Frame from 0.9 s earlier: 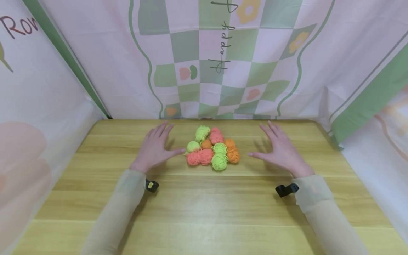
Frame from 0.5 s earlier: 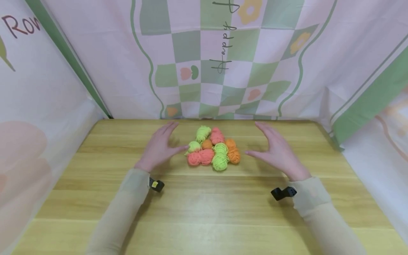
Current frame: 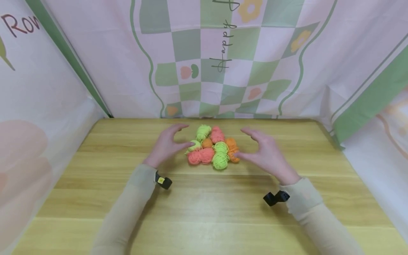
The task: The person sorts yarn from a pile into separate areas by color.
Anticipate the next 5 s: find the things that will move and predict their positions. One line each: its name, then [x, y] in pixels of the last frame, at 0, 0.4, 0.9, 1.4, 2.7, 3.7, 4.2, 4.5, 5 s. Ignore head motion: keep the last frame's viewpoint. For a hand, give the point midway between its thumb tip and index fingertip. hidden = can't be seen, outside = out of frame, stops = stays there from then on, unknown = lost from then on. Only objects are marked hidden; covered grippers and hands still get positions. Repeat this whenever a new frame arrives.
small lime-green yarn ball: [195, 146] [195, 146] [195, 145] [192, 145] [191, 147] [173, 144] [153, 144] [143, 143] [134, 143]
large lime-green yarn skein: [221, 156] [221, 156] [220, 156] [220, 157] [222, 167] stops
left hand: [200, 134] [205, 139] [207, 144] [205, 144] [200, 147] [182, 144] [162, 143] [151, 143] [141, 142]
right hand: [246, 142] [233, 151] [227, 158] [223, 163] [231, 169] stops

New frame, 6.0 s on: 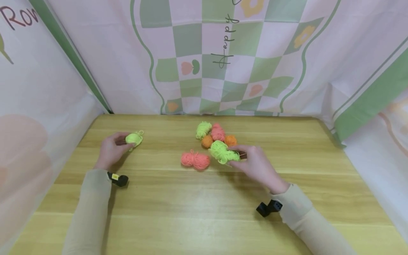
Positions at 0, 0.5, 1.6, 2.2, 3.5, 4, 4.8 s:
large lime-green yarn skein: [223, 152] [208, 150] [167, 176] [154, 157] [151, 143] [143, 142] [143, 142]
right hand: [235, 156] [221, 154] [180, 178] [167, 159] [163, 145] [153, 149] [153, 138]

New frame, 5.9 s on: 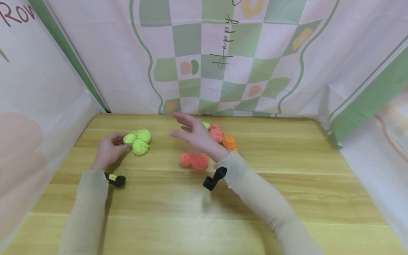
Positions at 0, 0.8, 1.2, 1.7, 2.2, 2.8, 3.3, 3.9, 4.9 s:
medium lime-green yarn skein: [206, 125] [206, 125] [206, 125] [198, 131] [192, 133] [190, 133] [187, 133] [186, 134] [186, 129]
right hand: [181, 122] [209, 106] [210, 113] [206, 122] [197, 125] [200, 131] [198, 133] [197, 134] [197, 129]

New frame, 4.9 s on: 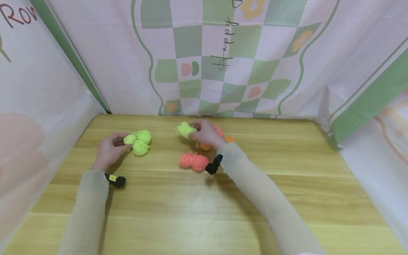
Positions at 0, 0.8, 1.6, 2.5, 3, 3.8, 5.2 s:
medium lime-green yarn skein: [186, 130] [184, 123] [179, 127] [174, 140] [166, 125] [154, 142] [153, 142]
left hand: [138, 141] [138, 142] [138, 141] [138, 141] [138, 141] [139, 140] [141, 122]
right hand: [197, 130] [194, 123] [191, 127] [184, 139] [177, 125] [166, 142] [178, 115]

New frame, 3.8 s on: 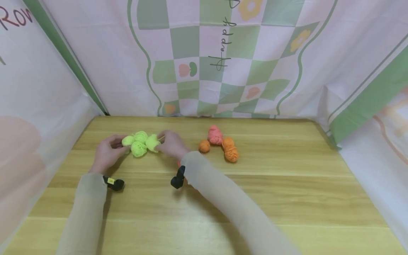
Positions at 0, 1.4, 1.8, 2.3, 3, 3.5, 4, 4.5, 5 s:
orange yarn skein: [230, 150] [230, 150] [230, 150] [230, 150] [230, 150] [230, 149] [231, 148] [255, 142] [271, 136]
left hand: [137, 142] [139, 123] [165, 121] [194, 131] [216, 138] [216, 142] [216, 146] stops
right hand: [165, 143] [176, 116] [199, 107] [229, 112] [239, 135] [238, 145] [241, 147] [264, 141] [280, 135]

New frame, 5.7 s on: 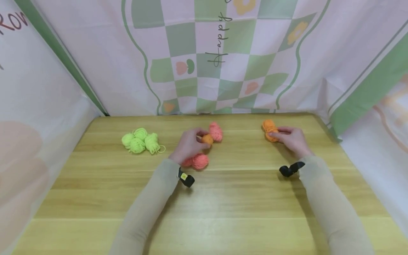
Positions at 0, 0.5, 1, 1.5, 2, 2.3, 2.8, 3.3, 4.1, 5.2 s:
small orange yarn ball: [207, 140] [226, 121] [245, 107] [254, 135] [258, 139] [260, 135] stops
left hand: [218, 140] [237, 121] [256, 108] [265, 135] [269, 138] [268, 135] [267, 133] [266, 122] [252, 110] [208, 122]

